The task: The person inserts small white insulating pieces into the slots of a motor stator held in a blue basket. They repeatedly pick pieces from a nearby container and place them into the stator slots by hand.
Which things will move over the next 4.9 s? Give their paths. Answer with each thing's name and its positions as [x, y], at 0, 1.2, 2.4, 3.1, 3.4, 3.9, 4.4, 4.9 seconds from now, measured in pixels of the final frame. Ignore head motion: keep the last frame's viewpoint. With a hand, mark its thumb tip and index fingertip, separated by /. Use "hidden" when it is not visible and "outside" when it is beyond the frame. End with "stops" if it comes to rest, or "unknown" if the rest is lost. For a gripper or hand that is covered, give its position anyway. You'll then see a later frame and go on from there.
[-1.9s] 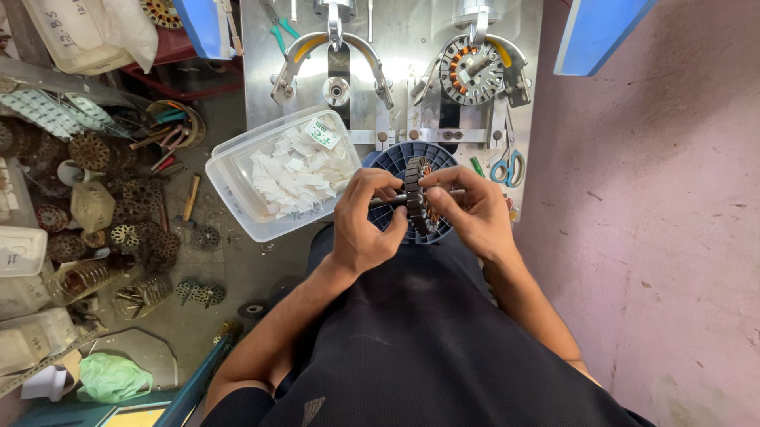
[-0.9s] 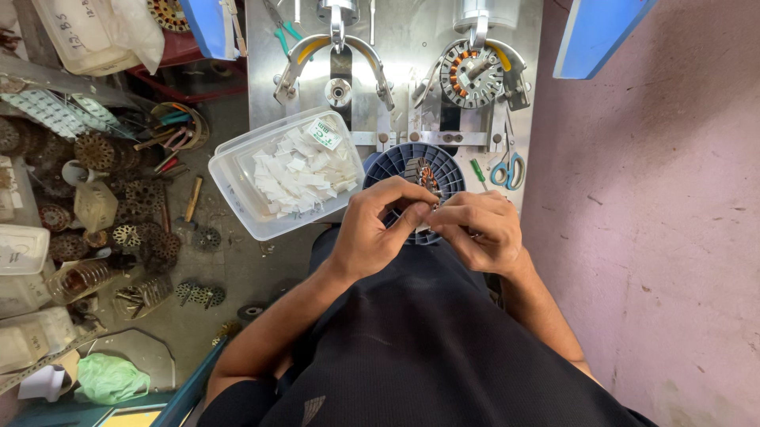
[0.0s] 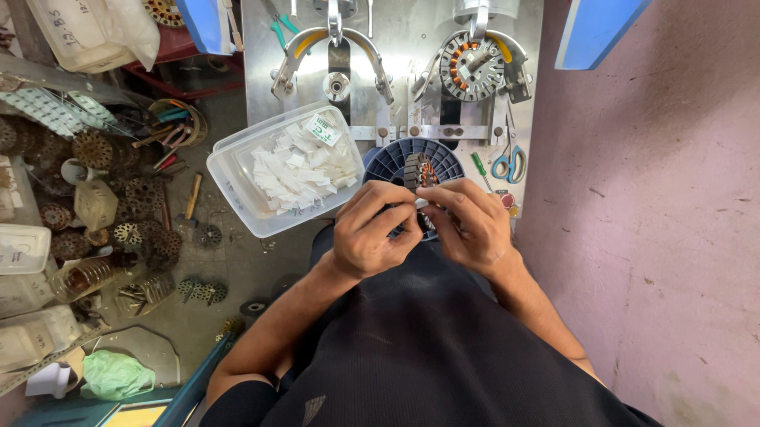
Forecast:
motor stator with copper windings and shaft: [420, 184] [420, 194] [432, 170] stops
small white insulating piece: hidden hidden [467, 221] [468, 212] [470, 218] [461, 215] [452, 212] [449, 191]
left hand: [415, 206]/[412, 205] [410, 206]/[402, 170] [462, 220]/[467, 212] [467, 226]/[491, 219] [467, 225]/[477, 217] [461, 232]/[462, 226] [448, 204]/[443, 201] [438, 200]/[439, 192]
right hand: [426, 202]/[425, 187] [436, 199]/[439, 183] [491, 149]/[438, 174] [487, 153]/[445, 186] [481, 159]/[451, 194] [491, 160]/[442, 184] [466, 194]/[462, 191] [456, 196]/[462, 188]

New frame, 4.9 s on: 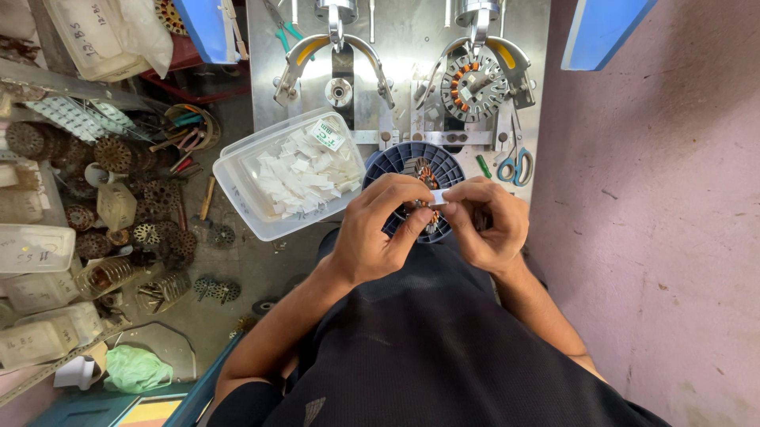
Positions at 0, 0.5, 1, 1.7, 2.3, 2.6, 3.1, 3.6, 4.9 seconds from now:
motor stator with copper windings and shaft: [423, 186] [423, 186] [433, 198] [427, 202] [415, 198] [413, 196] [418, 201] [411, 196] [406, 183]
left hand: [425, 206]/[426, 198] [427, 208]/[425, 207] [440, 239]/[412, 155] [439, 240]/[418, 168] [431, 228]/[408, 168] [431, 233]/[409, 167] [429, 233]/[421, 165] [429, 242]/[418, 174] [416, 211]/[417, 205]
right hand: [447, 201]/[452, 193] [437, 216]/[442, 205] [444, 194]/[443, 175] [435, 196]/[435, 185] [422, 207]/[419, 198] [424, 208]/[418, 199] [437, 208]/[440, 197] [506, 170]/[440, 166] [426, 222]/[437, 205]

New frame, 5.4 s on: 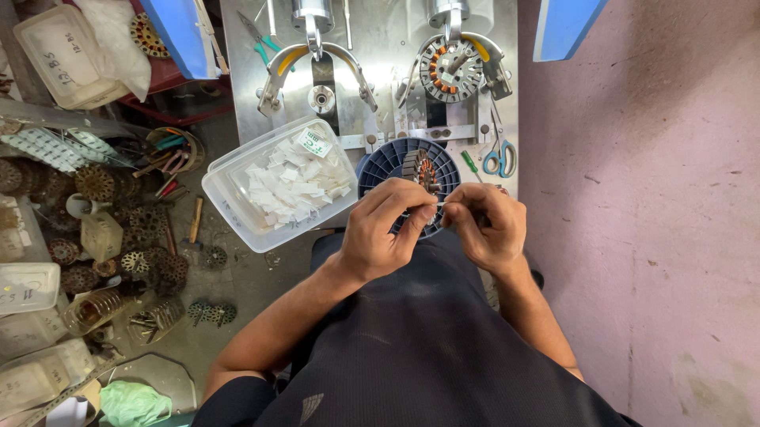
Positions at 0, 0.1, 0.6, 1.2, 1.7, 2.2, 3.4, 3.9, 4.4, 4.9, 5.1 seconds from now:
motor stator with copper windings and shaft: [420, 177] [420, 177] [420, 177] [419, 191] [421, 192] [434, 192] [433, 181] [429, 186] [429, 186] [429, 186] [421, 193]
small white insulating piece: [438, 205] [440, 206] [429, 213] [428, 176] [426, 192] hidden hidden hidden hidden hidden hidden
small white insulating piece: hidden hidden hidden hidden hidden hidden hidden [514, 192] [506, 194] [443, 191] [434, 182]
left hand: [435, 206]/[433, 198] [436, 204]/[432, 199] [420, 215]/[420, 213] [436, 232]/[419, 150] [442, 236]/[418, 163] [448, 232]/[440, 166] [506, 239]/[509, 226] [510, 185]/[507, 175] [503, 203]/[500, 199] [439, 219]/[431, 185] [427, 248]/[423, 145]
right hand: [449, 198]/[456, 195] [447, 202]/[455, 197] [430, 215]/[436, 200] [433, 180]/[435, 170] [434, 210]/[436, 181] [447, 201]/[448, 189] [540, 170]/[458, 173] [513, 197]/[529, 192] [507, 197]/[515, 192] [448, 195]/[452, 178] [439, 187]/[442, 174]

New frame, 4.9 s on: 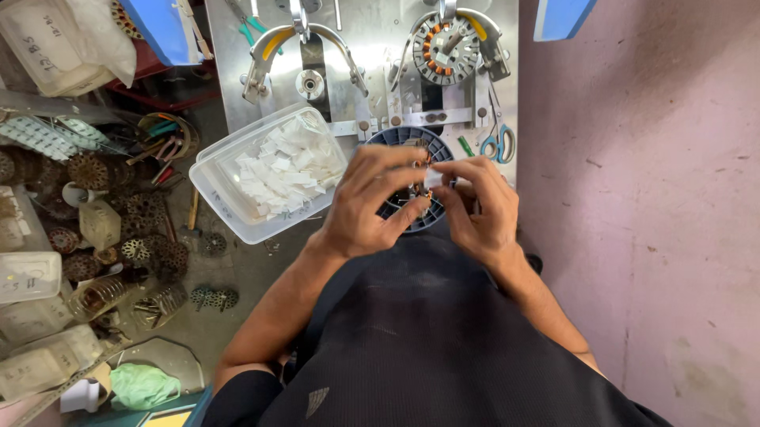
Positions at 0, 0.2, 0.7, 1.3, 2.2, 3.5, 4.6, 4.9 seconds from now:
motor stator with copper windings and shaft: [418, 180] [412, 179] [406, 180] [412, 179] [403, 172] [386, 168] [373, 169] [391, 172]
left hand: [428, 207]/[418, 172] [417, 236]/[412, 130] [420, 217]/[408, 139] [423, 221]/[412, 140] [396, 185]/[405, 151] [393, 178]/[403, 149] [416, 206]/[419, 182] [432, 206]/[432, 199]
right hand: [438, 182]/[441, 164] [428, 174]/[431, 160] [413, 182]/[411, 172] [421, 185]/[424, 172] [424, 179]/[425, 170] [421, 177]/[420, 169] [481, 153]/[431, 141] [486, 150]/[422, 145]

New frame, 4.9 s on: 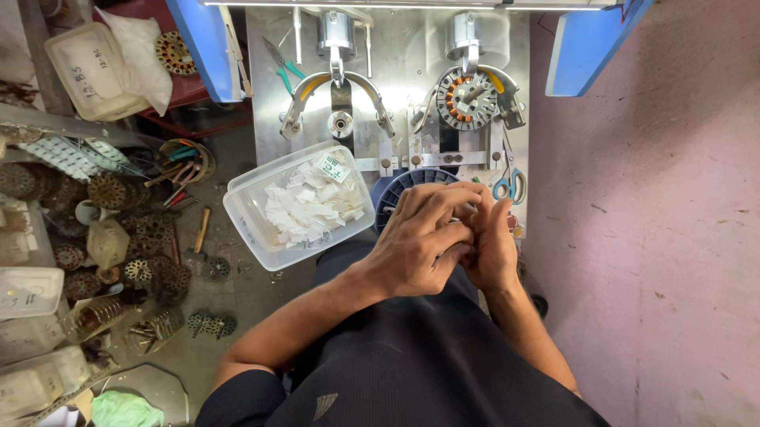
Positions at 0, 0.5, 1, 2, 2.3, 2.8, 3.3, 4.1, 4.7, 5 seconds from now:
motor stator with copper windings and shaft: [439, 217] [485, 229] [485, 229] [485, 229] [485, 229] [485, 229] [449, 222] [434, 215] [441, 219] [448, 224]
small white insulating piece: hidden [462, 223] [468, 231] [467, 229] [469, 228] [455, 233] [450, 208] hidden hidden hidden
left hand: [464, 247]/[465, 241] [458, 219]/[460, 213] [471, 238]/[459, 235] [469, 230]/[466, 222] [467, 232]/[466, 228] [450, 236]/[450, 236] [441, 262]/[431, 179] [446, 257]/[436, 194] [419, 228]/[420, 218] [434, 224]/[437, 216]
right hand: [515, 199]/[452, 189] [465, 226]/[472, 222] [478, 226]/[473, 223] [473, 240]/[473, 230] [476, 228]/[476, 221] [460, 238]/[464, 228] [455, 216]/[454, 200] [443, 229]/[442, 211] [448, 223]/[446, 216] [455, 233]/[463, 203]

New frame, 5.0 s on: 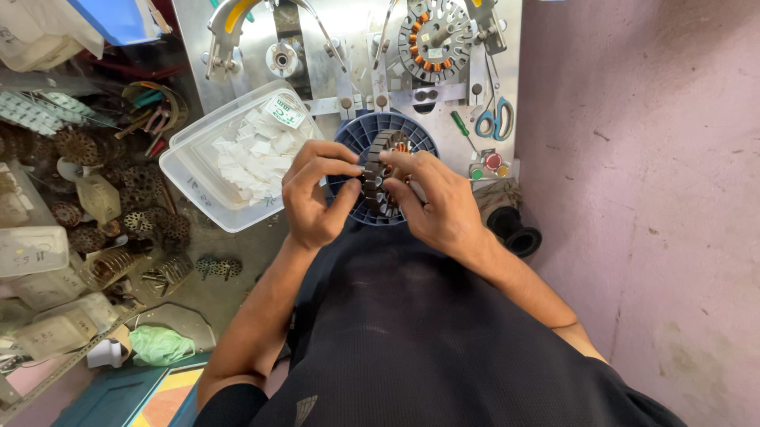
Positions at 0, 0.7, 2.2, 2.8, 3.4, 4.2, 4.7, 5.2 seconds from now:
motor stator with copper windings and shaft: [382, 176] [388, 165] [388, 165] [386, 173] [381, 178] [344, 182] [332, 175] [332, 175]
small white insulating piece: hidden [401, 180] [362, 206] [374, 172] [389, 176] hidden hidden hidden
small white insulating piece: hidden hidden hidden hidden hidden hidden [364, 222] [344, 217]
left hand: [360, 179]/[360, 169] [392, 181]/[392, 178] [353, 210]/[348, 208] [390, 227]/[375, 130] [391, 229]/[371, 137] [386, 237]/[383, 225] [343, 233]/[333, 223] [327, 220]/[323, 221]
right hand: [389, 186]/[388, 152] [414, 181]/[429, 161] [370, 208]/[367, 189] [384, 173]/[378, 163] [398, 181]/[402, 171] [451, 167]/[385, 145] [398, 215]/[390, 204] [352, 219]/[358, 215]

